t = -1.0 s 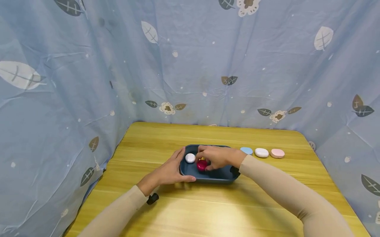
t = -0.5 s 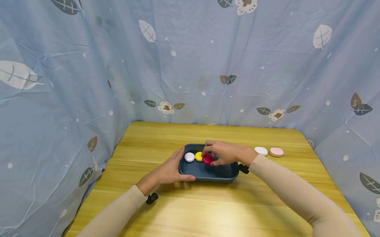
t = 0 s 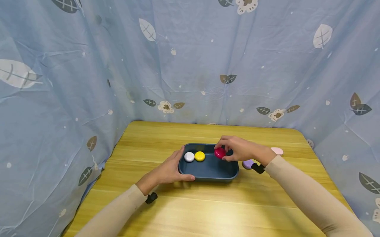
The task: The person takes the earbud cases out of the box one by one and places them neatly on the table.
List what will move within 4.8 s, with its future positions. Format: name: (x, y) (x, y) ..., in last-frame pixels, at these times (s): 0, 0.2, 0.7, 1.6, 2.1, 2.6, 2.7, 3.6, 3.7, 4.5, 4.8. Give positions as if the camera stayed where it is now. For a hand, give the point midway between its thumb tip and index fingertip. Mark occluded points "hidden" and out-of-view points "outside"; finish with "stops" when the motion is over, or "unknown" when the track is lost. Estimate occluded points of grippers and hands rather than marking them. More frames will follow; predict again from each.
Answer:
red round earbud case: (220, 153) (227, 151) (251, 151) (264, 162) stops
right hand: (217, 156) (224, 154) (249, 154) (261, 165) (262, 165) (248, 153) (241, 152) (198, 160) (197, 161) (199, 164) (202, 160)

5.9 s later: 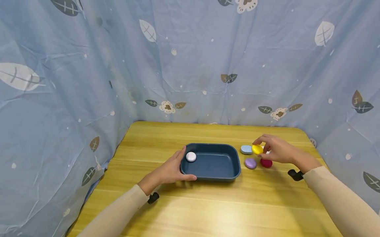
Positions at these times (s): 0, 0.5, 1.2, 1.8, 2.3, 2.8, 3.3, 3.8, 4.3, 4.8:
yellow round earbud case: (257, 149) (280, 156) (283, 163) stops
right hand: (254, 152) (277, 158) (280, 166) (279, 162) (264, 152) (235, 149) (205, 156) (191, 160) (188, 162) (190, 165)

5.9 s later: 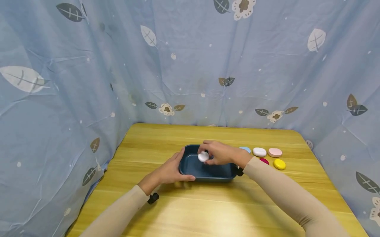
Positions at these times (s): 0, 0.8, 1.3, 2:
white round earbud case: (204, 157) (236, 156) (248, 166) (250, 177)
right hand: (200, 159) (233, 158) (245, 169) (246, 179)

